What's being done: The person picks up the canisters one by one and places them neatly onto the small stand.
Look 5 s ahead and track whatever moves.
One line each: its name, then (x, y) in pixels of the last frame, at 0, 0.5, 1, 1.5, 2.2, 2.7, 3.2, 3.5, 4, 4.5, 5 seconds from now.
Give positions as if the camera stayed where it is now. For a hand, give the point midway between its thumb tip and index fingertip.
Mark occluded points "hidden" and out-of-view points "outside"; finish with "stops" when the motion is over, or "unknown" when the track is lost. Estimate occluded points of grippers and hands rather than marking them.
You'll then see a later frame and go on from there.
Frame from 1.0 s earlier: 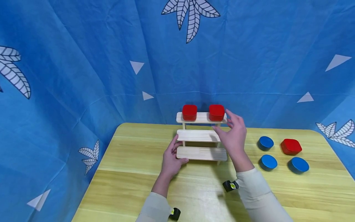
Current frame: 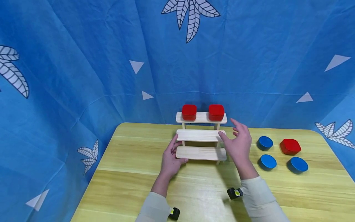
right hand: (226, 125) (229, 128) (234, 130) (240, 135) (250, 141) (255, 143) (261, 146) (263, 149) (263, 155) (262, 159) (262, 159)

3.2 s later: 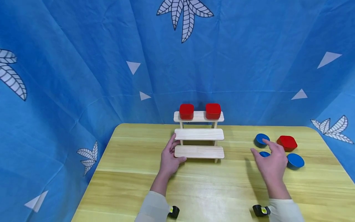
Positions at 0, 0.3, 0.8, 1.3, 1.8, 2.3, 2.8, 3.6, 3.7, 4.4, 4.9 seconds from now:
blue round canister: (265, 156) (265, 156) (265, 156) (264, 159) (264, 159) (264, 159) (262, 157) (256, 153) (255, 152) (247, 148) (239, 143)
right hand: (258, 143) (260, 146) (260, 152) (259, 156) (260, 157) (260, 156) (259, 154) (254, 151) (253, 150) (244, 146) (237, 141)

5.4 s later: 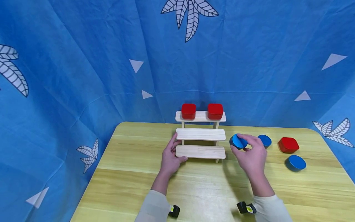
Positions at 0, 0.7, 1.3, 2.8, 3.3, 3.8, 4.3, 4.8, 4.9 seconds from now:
blue round canister: (239, 142) (231, 141) (225, 141) (210, 138) (206, 137) (202, 136) (198, 135) (193, 134) (193, 134)
right hand: (235, 140) (229, 140) (222, 139) (206, 138) (202, 137) (199, 137) (195, 135) (191, 134) (190, 134)

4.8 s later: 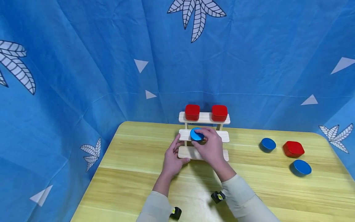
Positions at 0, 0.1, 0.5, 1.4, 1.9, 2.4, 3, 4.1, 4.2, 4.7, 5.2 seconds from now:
right hand: (194, 136) (194, 135) (191, 134) (190, 132) (191, 132) (195, 134) (202, 136) (215, 136) (216, 136) (220, 136) (223, 136)

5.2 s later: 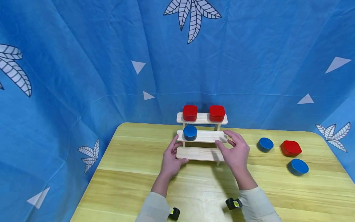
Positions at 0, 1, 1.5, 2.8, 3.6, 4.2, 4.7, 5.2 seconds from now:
right hand: (221, 136) (230, 137) (238, 140) (255, 143) (260, 143) stops

